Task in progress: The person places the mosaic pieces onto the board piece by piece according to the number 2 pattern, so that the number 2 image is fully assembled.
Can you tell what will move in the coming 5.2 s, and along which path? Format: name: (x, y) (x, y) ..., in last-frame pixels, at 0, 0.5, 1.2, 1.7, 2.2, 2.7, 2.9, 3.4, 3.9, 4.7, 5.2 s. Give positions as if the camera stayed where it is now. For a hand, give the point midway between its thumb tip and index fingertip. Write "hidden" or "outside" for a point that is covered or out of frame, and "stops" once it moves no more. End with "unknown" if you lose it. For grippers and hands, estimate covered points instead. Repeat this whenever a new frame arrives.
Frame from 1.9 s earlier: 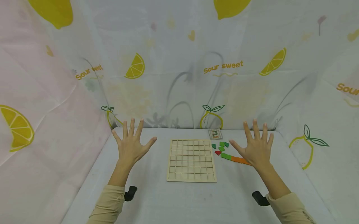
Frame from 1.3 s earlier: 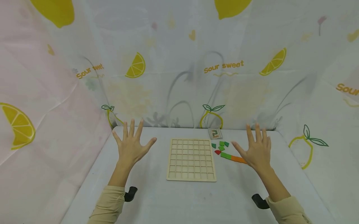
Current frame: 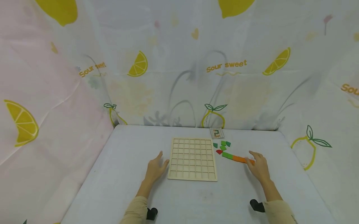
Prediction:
dark green quarter-circle tile: (228, 144) (228, 144) (228, 143) (230, 144) (230, 144) (227, 143) (227, 143) (227, 144) (226, 144) (197, 146) (197, 146)
left hand: (162, 157) (168, 161) stops
right hand: (246, 156) (240, 156) (225, 145) (228, 146) (228, 145) (224, 144) (223, 145) (224, 146) (222, 145) (193, 147) (194, 146)

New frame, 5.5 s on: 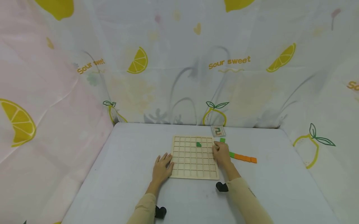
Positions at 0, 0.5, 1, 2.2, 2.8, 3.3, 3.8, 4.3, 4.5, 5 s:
light green square tile: (223, 140) (223, 140) (223, 141) (202, 141) (193, 144) stops
right hand: (211, 145) (222, 141) (220, 141) (199, 141) (189, 146) (189, 145) (209, 142) (248, 157) (251, 161) (254, 164)

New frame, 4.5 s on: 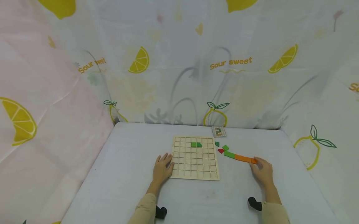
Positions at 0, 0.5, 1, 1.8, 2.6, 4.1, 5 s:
orange square tile: (254, 161) (255, 163) (253, 160) (194, 145) (186, 148) (188, 144) (188, 145)
right hand: (251, 162) (254, 165) (251, 161) (192, 147) (182, 145) (184, 148) (209, 142)

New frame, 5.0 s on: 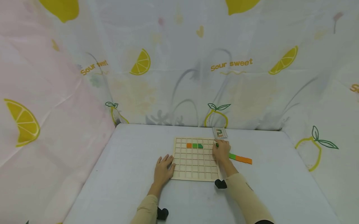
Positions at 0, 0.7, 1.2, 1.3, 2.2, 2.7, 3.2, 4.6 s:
light green square tile: (227, 149) (227, 149) (227, 149) (227, 149) (220, 146) (220, 147) (202, 148) (200, 151)
right hand: (210, 143) (215, 145) (226, 148) (230, 150) (219, 147) (218, 149) (201, 150) (196, 156)

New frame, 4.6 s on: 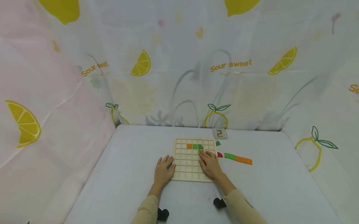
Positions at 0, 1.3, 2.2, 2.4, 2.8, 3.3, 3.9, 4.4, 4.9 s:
dark green quarter-circle tile: (218, 143) (218, 143) (218, 143) (218, 143) (218, 143) (222, 146) (225, 148) (228, 147) (223, 147)
right hand: (196, 157) (228, 157) (231, 158) (229, 156) (216, 146) (218, 147) (222, 149) stops

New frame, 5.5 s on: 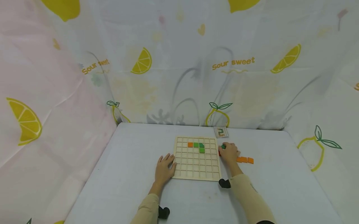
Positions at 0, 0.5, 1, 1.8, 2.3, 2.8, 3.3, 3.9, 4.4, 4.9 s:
dark green quarter-circle tile: (223, 146) (225, 147) (225, 147) (226, 148) (204, 153) stops
light green square tile: (233, 156) (233, 156) (233, 156) (233, 156) (233, 156) (233, 156) (233, 156) (233, 155) (234, 155) (221, 154)
right hand: (219, 146) (222, 147) (222, 148) (221, 148) (200, 155) (197, 157) (197, 157) (229, 154) (230, 153) (217, 153)

